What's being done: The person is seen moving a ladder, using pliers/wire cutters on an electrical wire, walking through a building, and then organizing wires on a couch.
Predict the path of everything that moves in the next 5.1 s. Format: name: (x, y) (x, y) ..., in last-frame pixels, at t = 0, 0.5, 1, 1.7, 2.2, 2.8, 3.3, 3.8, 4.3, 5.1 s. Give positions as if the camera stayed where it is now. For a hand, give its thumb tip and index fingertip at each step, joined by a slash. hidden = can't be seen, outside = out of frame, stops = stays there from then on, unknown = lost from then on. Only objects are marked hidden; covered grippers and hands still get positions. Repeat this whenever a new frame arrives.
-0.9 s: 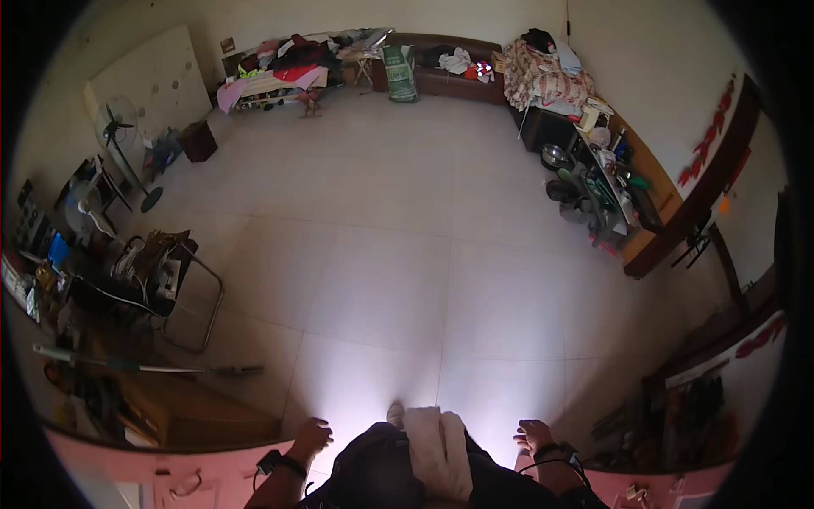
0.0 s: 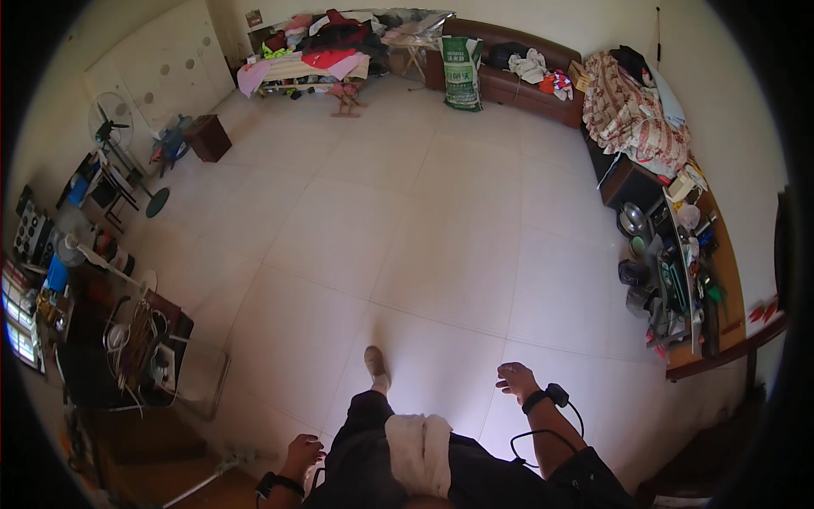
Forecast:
left hand: (321, 447)/(319, 440) (312, 260)/(312, 259) (329, 188)/(327, 191) (343, 96)/(342, 98) (351, 81)/(349, 86) (369, 49)/(369, 51) (384, 42)/(383, 44) (404, 38)/(403, 38) (402, 45)/(403, 43) (401, 48)/(399, 48)
right hand: (500, 370)/(500, 369) (485, 282)/(486, 288) (464, 159)/(466, 166) (443, 112)/(446, 119) (430, 67)/(432, 72) (433, 61)/(434, 66) (433, 49)/(434, 54) (430, 47)/(431, 51) (429, 47)/(436, 48) (434, 51)/(439, 51)

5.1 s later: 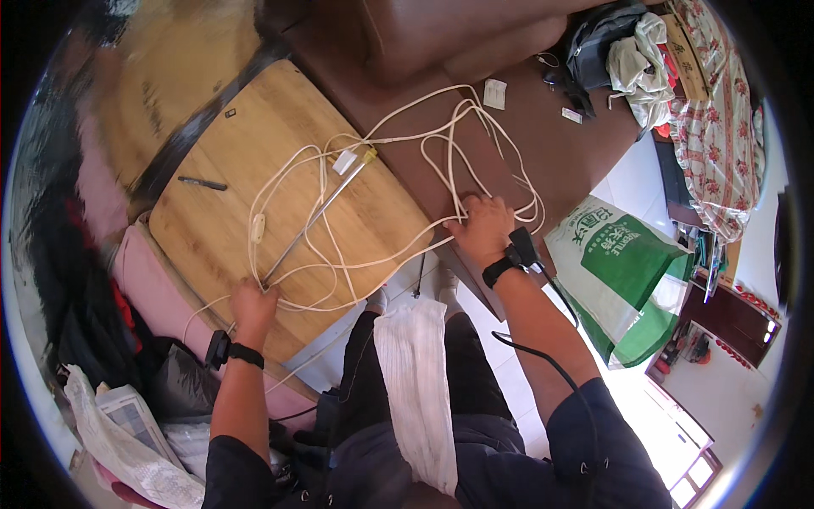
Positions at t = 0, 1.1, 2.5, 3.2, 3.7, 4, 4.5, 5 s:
lamp rod with tangled white cord: (362, 204) (388, 162) (624, 181) (562, 138) (550, 134) (538, 128) (558, 137) (540, 130)
left hand: (275, 291)/(260, 288) (270, 243)/(263, 234) (683, 228)/(693, 200) (489, 303)/(489, 278) (467, 313)/(464, 290) (453, 316)/(451, 296) (436, 331)/(433, 310) (377, 353)/(365, 339)
right hand: (451, 225)/(471, 207) (555, 207)/(550, 209) (627, 164)/(606, 152) (620, 138)/(609, 128) (592, 122)/(585, 119) (579, 113)/(569, 112) (589, 136)/(570, 135) (571, 194)/(563, 190)

